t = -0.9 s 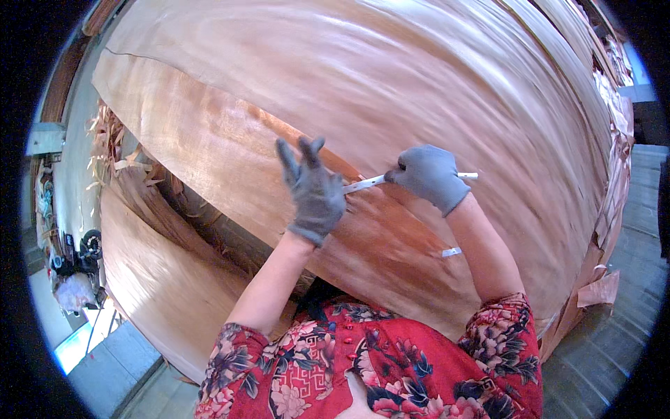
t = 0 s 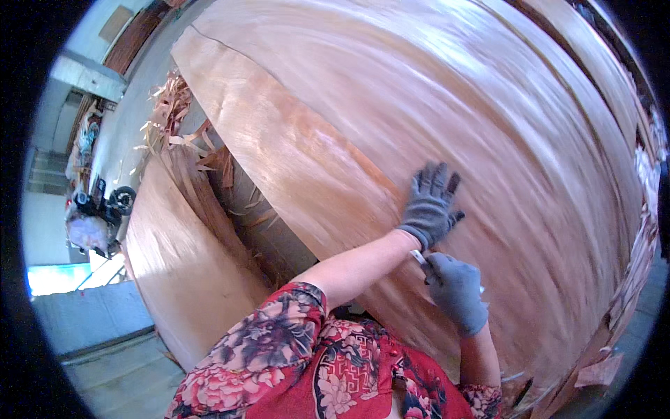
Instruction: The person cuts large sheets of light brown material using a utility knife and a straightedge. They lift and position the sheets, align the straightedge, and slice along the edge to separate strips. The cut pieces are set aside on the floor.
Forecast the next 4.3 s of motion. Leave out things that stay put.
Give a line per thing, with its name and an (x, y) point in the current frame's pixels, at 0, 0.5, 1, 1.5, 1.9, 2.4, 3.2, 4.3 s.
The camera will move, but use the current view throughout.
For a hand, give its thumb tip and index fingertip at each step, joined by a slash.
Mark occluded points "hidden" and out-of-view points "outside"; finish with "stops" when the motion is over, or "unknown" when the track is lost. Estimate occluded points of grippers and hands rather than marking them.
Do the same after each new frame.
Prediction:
long light brown veneer strip: (314, 189) (265, 133) (262, 123) (262, 123) (262, 123) (234, 94) (226, 86) (218, 78)
white tape strip: (420, 259) (363, 162) (311, 112) (327, 106) (312, 124) (273, 112) (244, 51) (229, 55)
left hand: (460, 213)/(454, 172) (301, 149)/(289, 122) (300, 138)/(291, 107) (325, 85)/(312, 58) (342, 91)/(331, 67) (204, 91)/(202, 99) (199, 86)/(191, 87) (194, 82)/(189, 78)
right hand: (432, 264)/(433, 262) (368, 167)/(367, 175) (315, 112)/(330, 114) (324, 106)/(338, 116) (314, 127)/(316, 135) (271, 115)/(270, 123) (243, 51)/(244, 57) (228, 53)/(238, 52)

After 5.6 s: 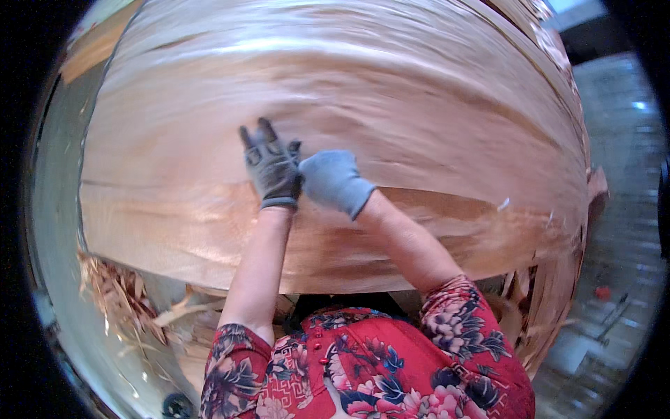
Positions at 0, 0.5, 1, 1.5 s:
white tape strip: hidden (399, 188) (413, 181) hidden
left hand: (298, 142)/(263, 118) (287, 144)/(255, 119) (277, 144)/(249, 116) (156, 344)/(147, 344)
right hand: (311, 178)/(315, 180) (401, 190)/(397, 202) (418, 184)/(445, 178) (390, 168)/(417, 151)

